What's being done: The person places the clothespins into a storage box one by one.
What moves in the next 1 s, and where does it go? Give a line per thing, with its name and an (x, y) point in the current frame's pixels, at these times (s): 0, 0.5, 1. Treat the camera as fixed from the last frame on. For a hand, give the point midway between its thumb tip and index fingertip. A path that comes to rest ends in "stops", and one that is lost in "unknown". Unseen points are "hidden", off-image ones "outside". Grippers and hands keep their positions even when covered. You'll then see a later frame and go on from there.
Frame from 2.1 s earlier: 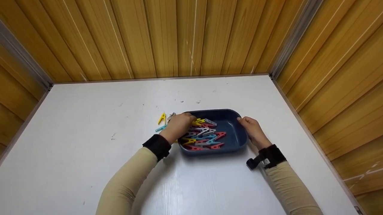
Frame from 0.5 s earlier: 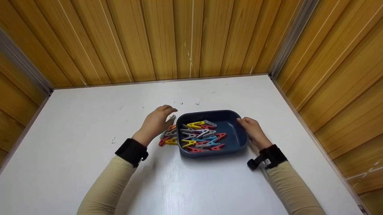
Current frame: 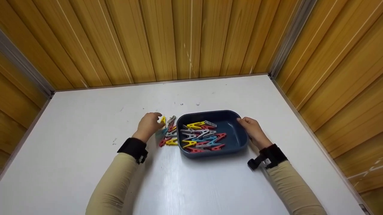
yellow clothespin: (163, 121) (164, 120) (163, 109)

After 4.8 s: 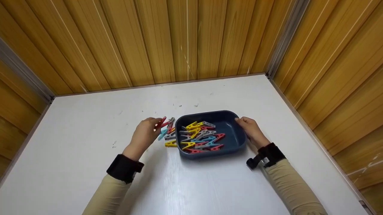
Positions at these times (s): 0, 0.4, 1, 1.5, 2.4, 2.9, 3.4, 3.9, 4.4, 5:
red clothespin: (162, 124) (192, 137) (196, 139) stops
light blue clothespin: (163, 134) (163, 134) (163, 134) (163, 134) (163, 132) (163, 132) (163, 126) (191, 129) (191, 135) (187, 136)
left hand: (166, 128) (197, 139) (199, 142) (200, 143) (175, 126) (164, 135) (165, 129) (192, 133) (193, 137) (183, 125)

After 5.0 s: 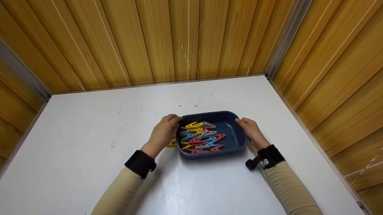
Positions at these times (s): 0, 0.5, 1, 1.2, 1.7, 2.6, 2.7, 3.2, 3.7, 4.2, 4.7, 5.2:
yellow clothespin: (172, 143) (172, 143) (173, 143) (166, 135) (178, 121) (203, 141) stops
gray clothespin: (170, 137) (170, 137) (170, 137) (170, 137) (170, 137) (170, 137) (170, 137) (170, 137) (170, 137) (170, 137) (172, 135) (164, 125)
left hand: (183, 125) (173, 146) (170, 144) (165, 137) (179, 124) (206, 144) (207, 144) (206, 138) (184, 124) (173, 137) (173, 136) (164, 128)

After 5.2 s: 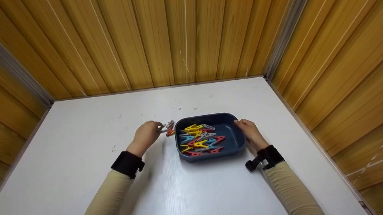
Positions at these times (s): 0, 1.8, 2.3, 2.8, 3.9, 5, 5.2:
gray clothespin: (164, 128) hidden (186, 148) stops
red clothespin: (171, 131) (171, 131) (171, 131) (170, 131) (164, 134) (193, 142) (195, 144)

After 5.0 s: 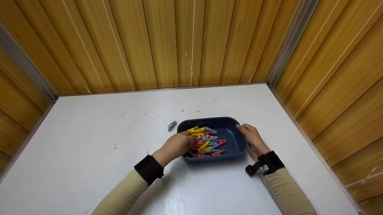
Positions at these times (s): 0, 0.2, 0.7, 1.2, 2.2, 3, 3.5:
gray clothespin: (172, 125) (172, 125) (172, 125) (172, 125) (173, 123) (175, 112) (191, 124)
left hand: (198, 145) (199, 149) (198, 154) (190, 130) (174, 126) (174, 117) (190, 127)

